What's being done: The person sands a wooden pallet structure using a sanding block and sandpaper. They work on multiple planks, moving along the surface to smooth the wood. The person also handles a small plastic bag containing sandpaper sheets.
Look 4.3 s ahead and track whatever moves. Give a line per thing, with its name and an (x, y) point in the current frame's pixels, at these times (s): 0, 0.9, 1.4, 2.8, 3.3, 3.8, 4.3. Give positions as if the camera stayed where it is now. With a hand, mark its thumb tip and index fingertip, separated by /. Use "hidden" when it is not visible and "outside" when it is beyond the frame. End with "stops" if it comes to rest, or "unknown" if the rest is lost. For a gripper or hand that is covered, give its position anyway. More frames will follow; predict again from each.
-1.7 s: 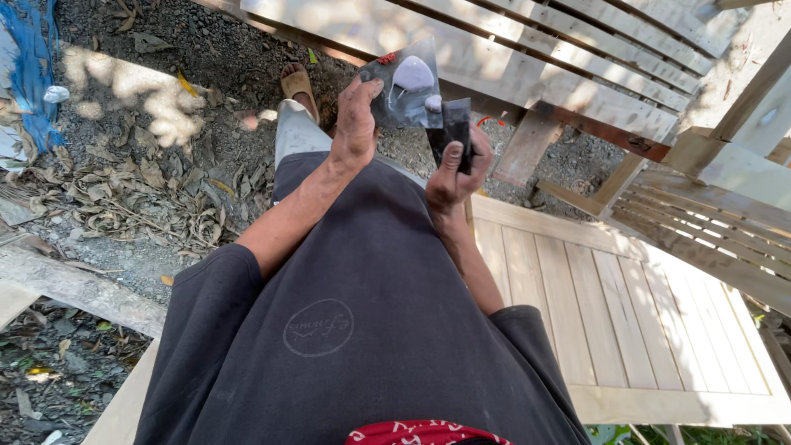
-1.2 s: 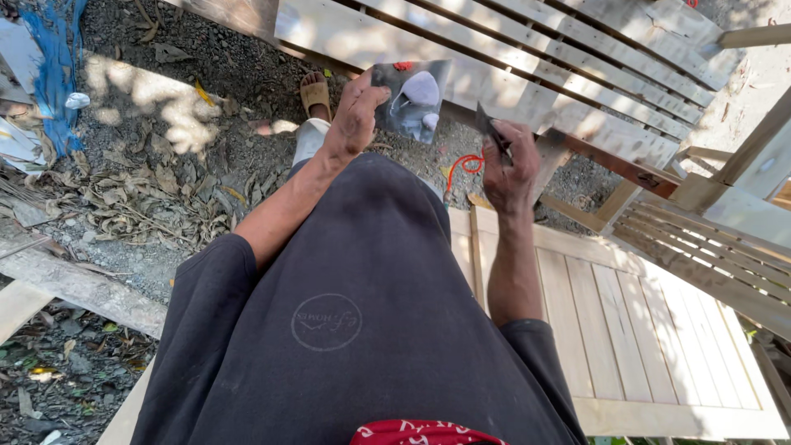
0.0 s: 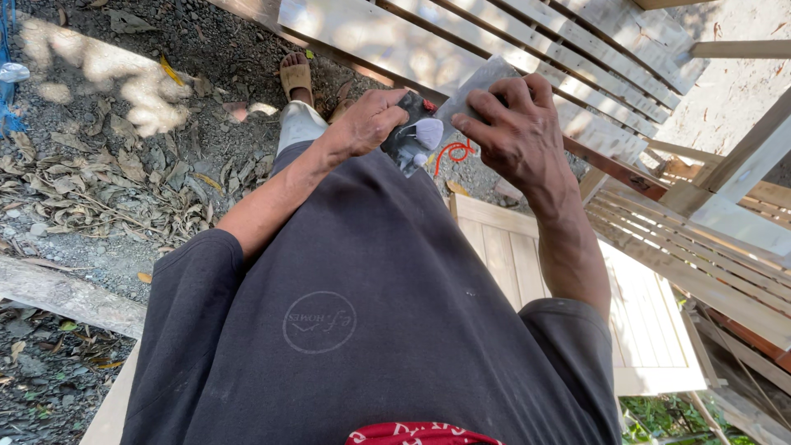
metal plate with putty blobs: (414, 131) (404, 105) (411, 109) (431, 100) (442, 102) (454, 110) (452, 92)
flat metal scraper blade: (477, 96) (475, 146) (462, 128) (486, 131) (491, 137) (502, 143) (495, 128)
left hand: (402, 117)/(412, 120) (383, 85)/(389, 95) (390, 90)/(398, 99) (405, 90)/(414, 94) (422, 88)/(430, 100) (436, 83)/(446, 96) (434, 81)/(428, 100)
right hand: (476, 128)/(458, 123) (471, 151)/(478, 130) (462, 151)/(454, 139) (471, 153)/(469, 148) (478, 159)/(476, 153) (483, 156)/(480, 149) (481, 162)/(480, 151)

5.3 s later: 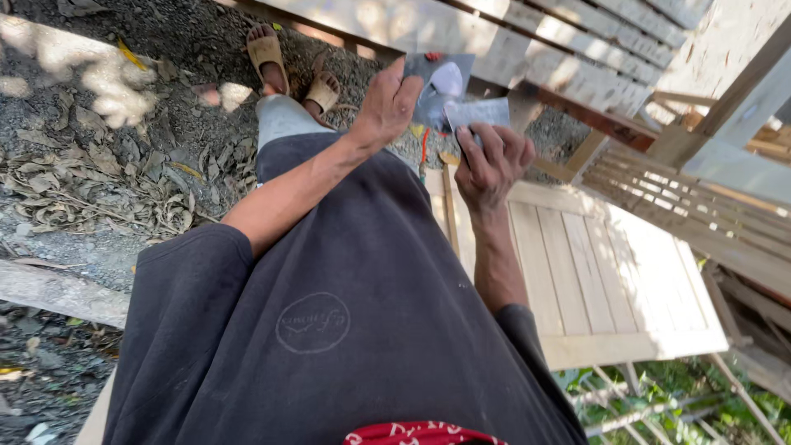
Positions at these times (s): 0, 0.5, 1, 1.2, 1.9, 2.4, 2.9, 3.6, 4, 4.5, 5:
metal plate with putty blobs: (436, 88) (430, 86) (428, 73) (426, 70) (430, 92) (433, 76) (430, 77) (431, 66) (421, 61) (429, 63) (418, 52)
flat metal scraper blade: (478, 117) (478, 123) (475, 126) (502, 123) (483, 119) (477, 108) (482, 114) (503, 112) (482, 127) (519, 139) (480, 152)
left hand: (423, 84)/(417, 90) (416, 74)/(404, 100) (401, 58)/(410, 68) (397, 61)/(403, 72) (406, 74)/(416, 74) (415, 73)/(411, 83) (406, 66)/(416, 77) (405, 53)/(423, 51) (394, 55)/(410, 51) (403, 53)/(397, 69) (388, 49)/(402, 48)
right hand: (471, 150)/(464, 138) (469, 142)/(468, 139) (471, 143)/(468, 133) (490, 142)/(492, 138) (474, 137)/(462, 125) (471, 142)/(461, 127) (471, 130)/(476, 128) (489, 136)/(496, 131) (472, 143)/(476, 134) (500, 159)/(513, 158) (495, 158)/(498, 142)

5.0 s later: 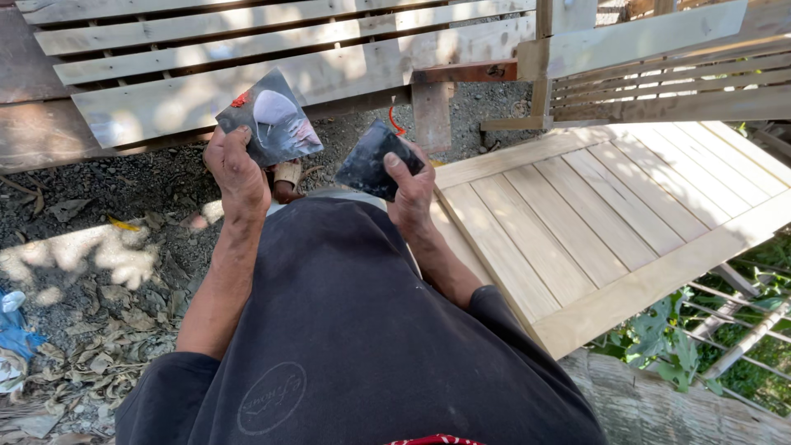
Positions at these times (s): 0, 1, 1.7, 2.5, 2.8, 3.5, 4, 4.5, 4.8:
metal plate with putty blobs: (269, 119) (263, 121) (266, 123) (269, 123) (266, 120) (269, 124) (273, 126) (260, 138) (257, 125)
flat metal scraper blade: (377, 162) (502, 103) (514, 110) (492, 136) (535, 112) (536, 116) (549, 124) (445, 174) (530, 135)
left hand: (243, 132)/(255, 123) (235, 134)/(243, 129) (240, 132)/(250, 127) (241, 135)/(253, 119) (240, 131)/(252, 111) (242, 133)/(255, 119) (246, 136)/(260, 121) (233, 143)/(245, 123) (227, 145)/(241, 125)
right hand: (390, 160)/(389, 144) (512, 108)/(517, 105) (528, 114)/(535, 111) (486, 133)/(487, 125) (546, 118)/(554, 116) (546, 116)/(554, 110) (557, 123)/(562, 116) (448, 169)/(455, 166) (538, 137)/(544, 143)

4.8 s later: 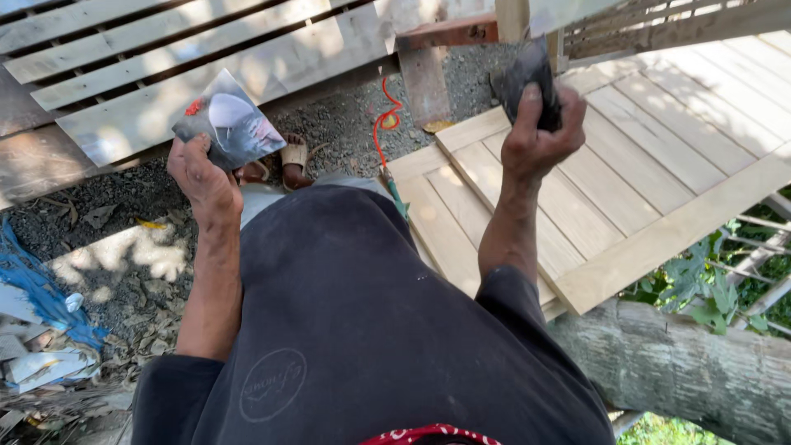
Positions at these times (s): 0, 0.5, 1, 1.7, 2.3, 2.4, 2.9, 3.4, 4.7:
metal plate with putty blobs: (229, 120) (227, 137) (216, 103) (222, 98) (231, 94) (227, 92) (211, 88) (162, 156) (168, 190)
flat metal scraper blade: (526, 85) (426, 138) (314, 121) (261, 77) (263, 85) (250, 81) (243, 58) (238, 108) (218, 122)
left hand: (200, 146)/(212, 122) (200, 148)/(207, 121) (191, 122)/(203, 103) (195, 108)/(210, 111) (211, 111)/(225, 111) (205, 102)/(218, 102) (192, 108)/(206, 99) (142, 181)/(133, 170) (151, 219)/(152, 208)
right hand: (535, 87)/(544, 93) (430, 133)/(433, 127) (330, 129)/(320, 118) (272, 100)/(251, 99) (283, 106)/(258, 102) (277, 101)/(256, 99) (273, 94)/(244, 91) (260, 112)/(226, 108) (234, 135)/(212, 126)

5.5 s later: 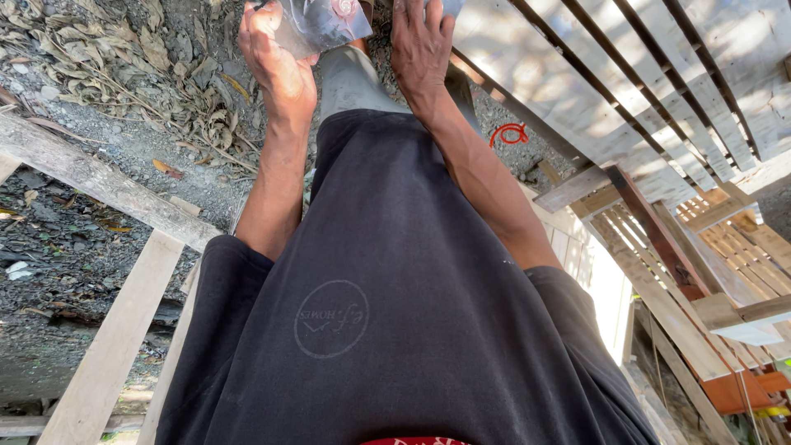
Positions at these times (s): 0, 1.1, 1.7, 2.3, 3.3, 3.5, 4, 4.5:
metal plate with putty blobs: (319, 17) (351, 19) (369, 25) (352, 24) (356, 18) (367, 18) (359, 14) (399, 18)
flat metal scraper blade: (439, 6) (506, 55) (503, 56) (542, 55) (516, 31) (514, 21) (508, 19) (502, 18)
left hand: (312, 43)/(272, 16) (307, 23)/(303, 1) (328, 15)/(337, 15) (312, 21)/outside (320, 17)/outside (324, 20)/outside (319, 10)/(330, 1) (374, 22)/(386, 8)
right hand: (411, 25)/outside (485, 76)/(495, 42) (484, 76)/(489, 43) (513, 53)/(514, 29) (505, 61)/(513, 27) (502, 46)/(504, 12) (481, 30)/(482, 2) (488, 47)/(492, 13)

